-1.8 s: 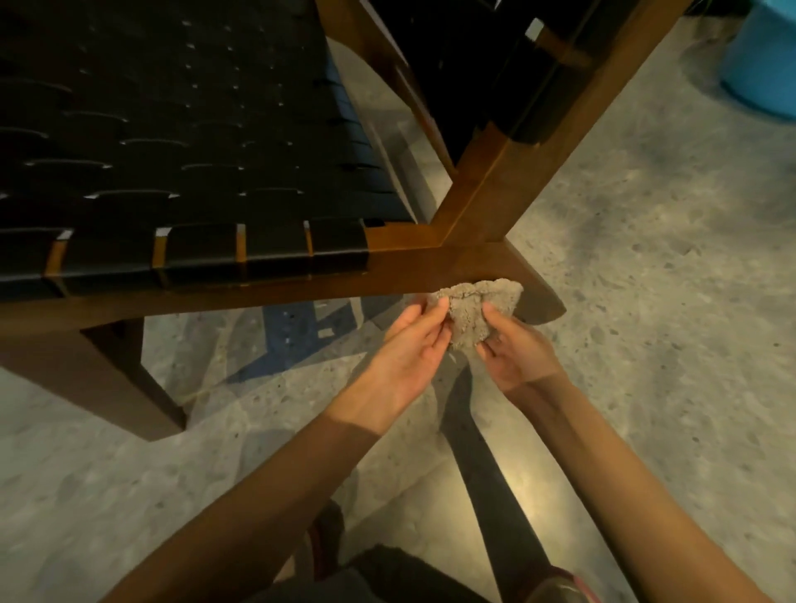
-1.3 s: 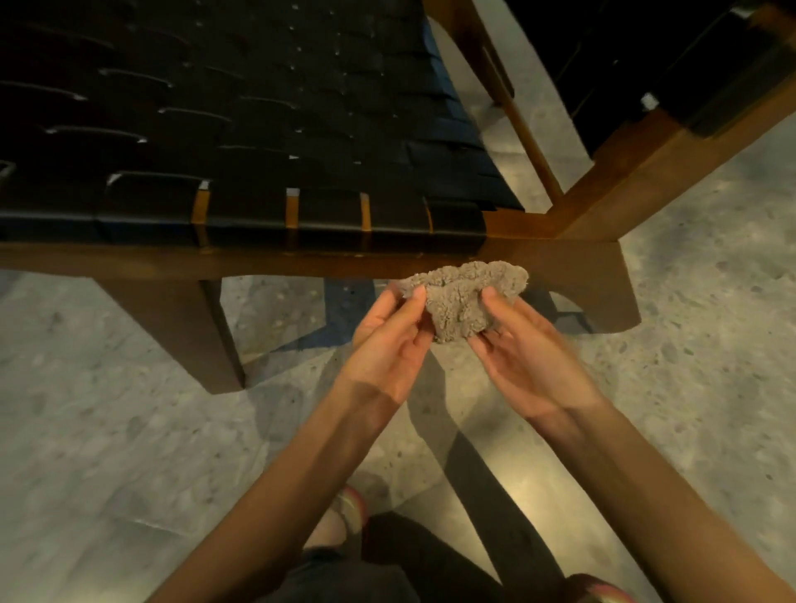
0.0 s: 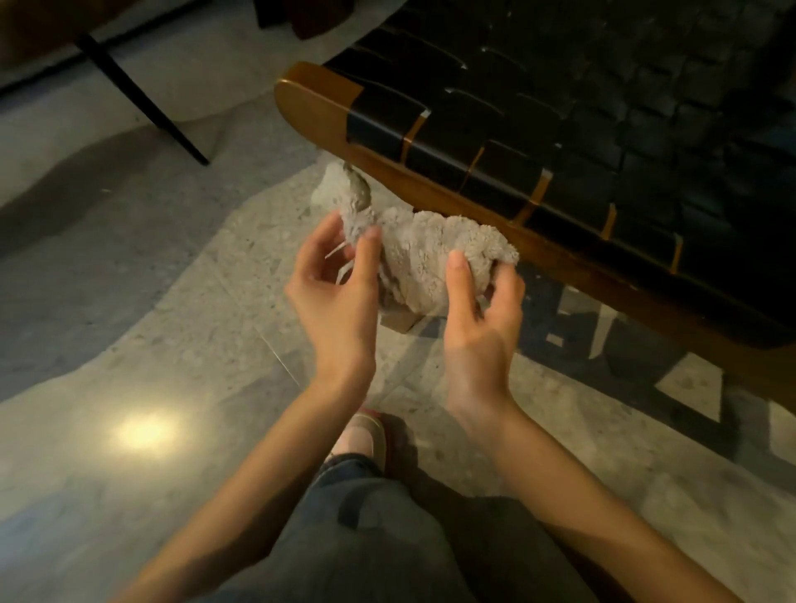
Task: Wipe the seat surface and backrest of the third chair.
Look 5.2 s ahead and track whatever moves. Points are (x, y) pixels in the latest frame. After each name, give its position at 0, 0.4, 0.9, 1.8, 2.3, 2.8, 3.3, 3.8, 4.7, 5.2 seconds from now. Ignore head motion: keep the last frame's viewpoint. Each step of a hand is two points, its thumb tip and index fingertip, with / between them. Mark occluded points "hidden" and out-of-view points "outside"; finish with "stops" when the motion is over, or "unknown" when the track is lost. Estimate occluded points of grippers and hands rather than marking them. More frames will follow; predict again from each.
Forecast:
grey textured cleaning cloth: (422, 251) (434, 274) (402, 336) (438, 275) (415, 308) (393, 341) (307, 303) (27, 50) outside outside
left hand: (370, 228)/(348, 209) (415, 241)/(409, 207) (388, 306)/(391, 317) (420, 225)/(428, 248) (407, 278)/(403, 257) (388, 315)/(386, 321) (296, 268)/(299, 283) (23, 10)/outside outside outside
right hand: (453, 259)/(477, 233) (450, 264)/(450, 262) (414, 325)/(411, 335) (464, 252)/(453, 282) (431, 295)/(434, 321) (408, 326)/(404, 343) (323, 300)/(320, 313) (67, 50)/(42, 45) outside outside

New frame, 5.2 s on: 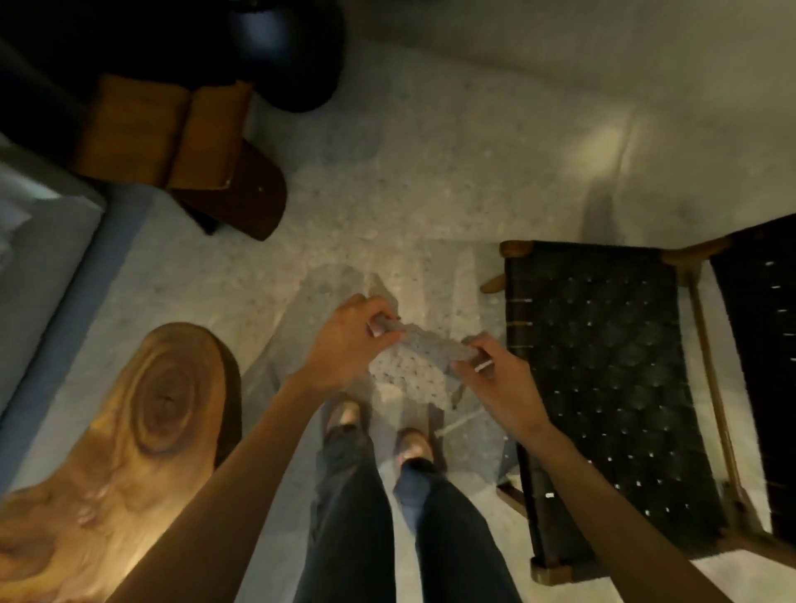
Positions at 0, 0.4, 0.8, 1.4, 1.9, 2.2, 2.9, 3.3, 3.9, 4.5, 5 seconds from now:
grey textured cleaning cloth: (420, 359) (435, 281) (443, 277) (492, 287) (516, 284) (523, 277) (487, 294) (488, 294) (511, 288) (525, 360) (534, 459)
left hand: (402, 332)/(391, 326) (428, 254)/(421, 248) (442, 259)/(437, 256) (495, 268)/(491, 263) (512, 269)/(520, 266) (521, 266)/(532, 255) (491, 286)/(502, 277) (482, 279)/(487, 273) (501, 293)/(515, 279) (518, 357)/(534, 351) (528, 453)/(547, 457)
right hand: (454, 361)/(458, 350) (459, 294)/(460, 293) (462, 284)/(459, 282) (499, 291)/(503, 291) (514, 284)/(538, 278) (513, 279)/(540, 273) (480, 299)/(498, 289) (483, 307)/(490, 292) (516, 305)/(527, 299) (521, 380)/(537, 375) (529, 473)/(548, 487)

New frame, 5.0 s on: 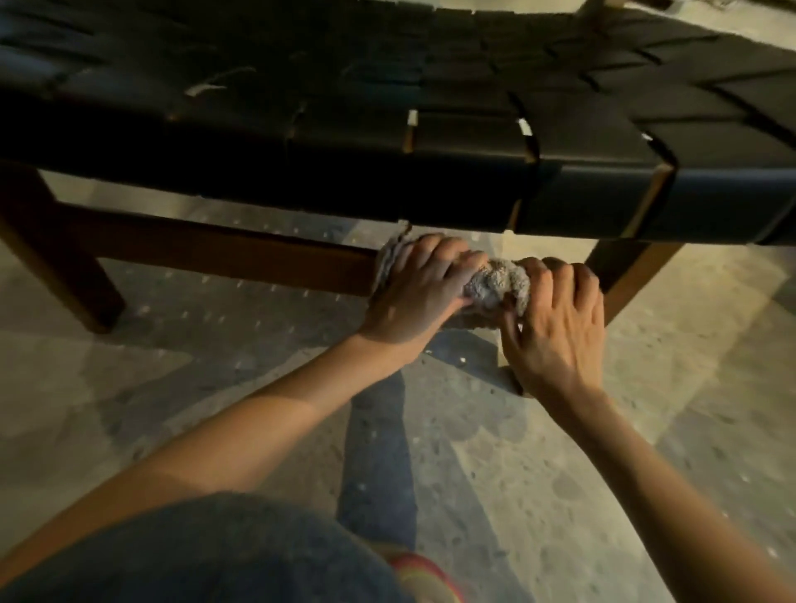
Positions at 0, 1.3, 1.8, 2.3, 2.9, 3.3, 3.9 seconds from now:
grey textured cleaning cloth: (473, 280) (367, 281) (468, 302) (399, 296) (161, 262) (231, 276) (514, 366)
left hand: (461, 291)/(471, 250) (339, 265)/(328, 265) (449, 282)/(419, 271) (365, 283)/(359, 277) (94, 229)/(116, 245) (200, 237)/(183, 264) (495, 343)/(475, 335)
right hand: (504, 296)/(533, 265) (441, 283)/(420, 292) (547, 306)/(524, 304) (455, 293)/(437, 304) (225, 265)/(216, 267) (283, 272)/(284, 280) (566, 350)/(549, 355)

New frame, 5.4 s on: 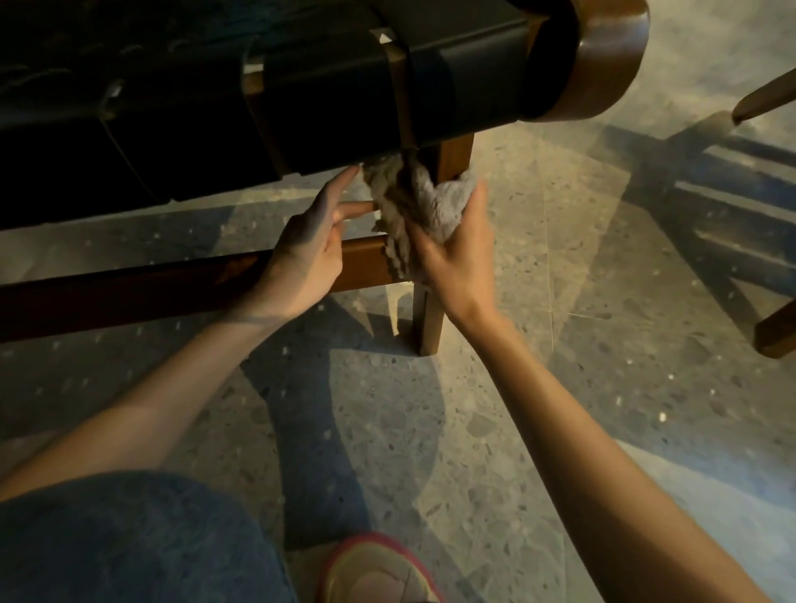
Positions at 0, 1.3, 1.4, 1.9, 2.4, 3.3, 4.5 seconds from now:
grey textured cleaning cloth: (420, 209) (482, 314) (485, 303) (429, 314) (427, 319) (431, 287) (420, 313)
left hand: (343, 230)/(346, 169) (357, 266)/(367, 232) (357, 266)/(367, 233) (360, 262)/(367, 232) (358, 265)/(368, 233) stops
right hand: (408, 217)/(453, 168) (505, 305)/(533, 283) (501, 301)/(532, 281) (412, 295)/(442, 259) (415, 302)/(445, 265) (451, 238)/(461, 216) (429, 265)/(445, 237)

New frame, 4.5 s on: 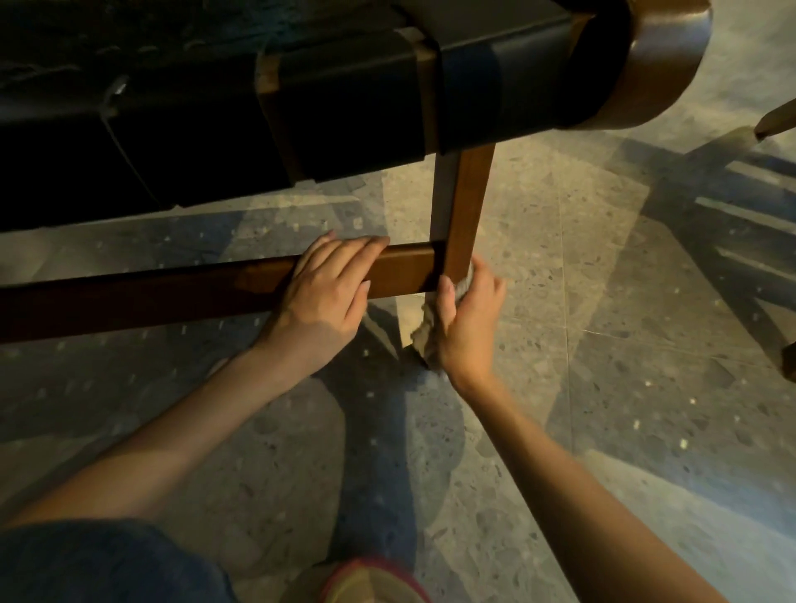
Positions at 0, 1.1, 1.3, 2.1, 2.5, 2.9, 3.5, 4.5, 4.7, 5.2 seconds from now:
grey textured cleaning cloth: (432, 326) (434, 268) (441, 259) (435, 282) (442, 337) (437, 373) (187, 401) hidden hidden hidden
left hand: (366, 278)/(379, 239) (409, 225)/(381, 197) (446, 247)/(424, 183) (438, 303)/(428, 244) (442, 357)/(427, 306) (421, 370)/(424, 343) (185, 410)/(164, 365) unknown
right hand: (443, 276)/(459, 249) (471, 239)/(490, 229) (482, 229)/(489, 222) (481, 290)/(482, 281) (471, 313)/(470, 303) (454, 339)/(455, 333) (205, 359)/(202, 343) unknown

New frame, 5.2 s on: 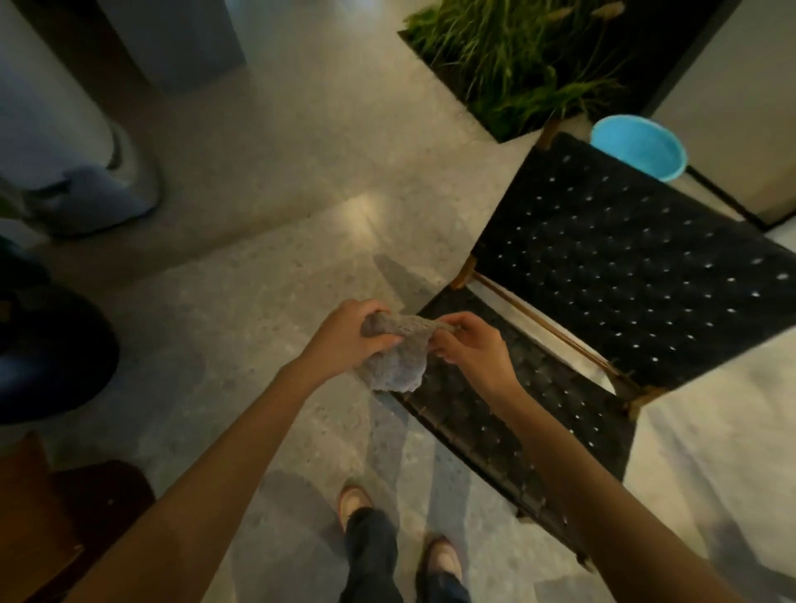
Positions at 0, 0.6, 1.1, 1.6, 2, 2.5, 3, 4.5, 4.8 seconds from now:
grey textured cleaning cloth: (398, 349) (758, 557) outside outside outside outside outside outside outside
left hand: (400, 336)/(392, 315) (782, 528)/(778, 495) outside outside outside outside outside outside outside
right hand: (434, 329)/(431, 326) outside outside outside outside outside outside outside outside

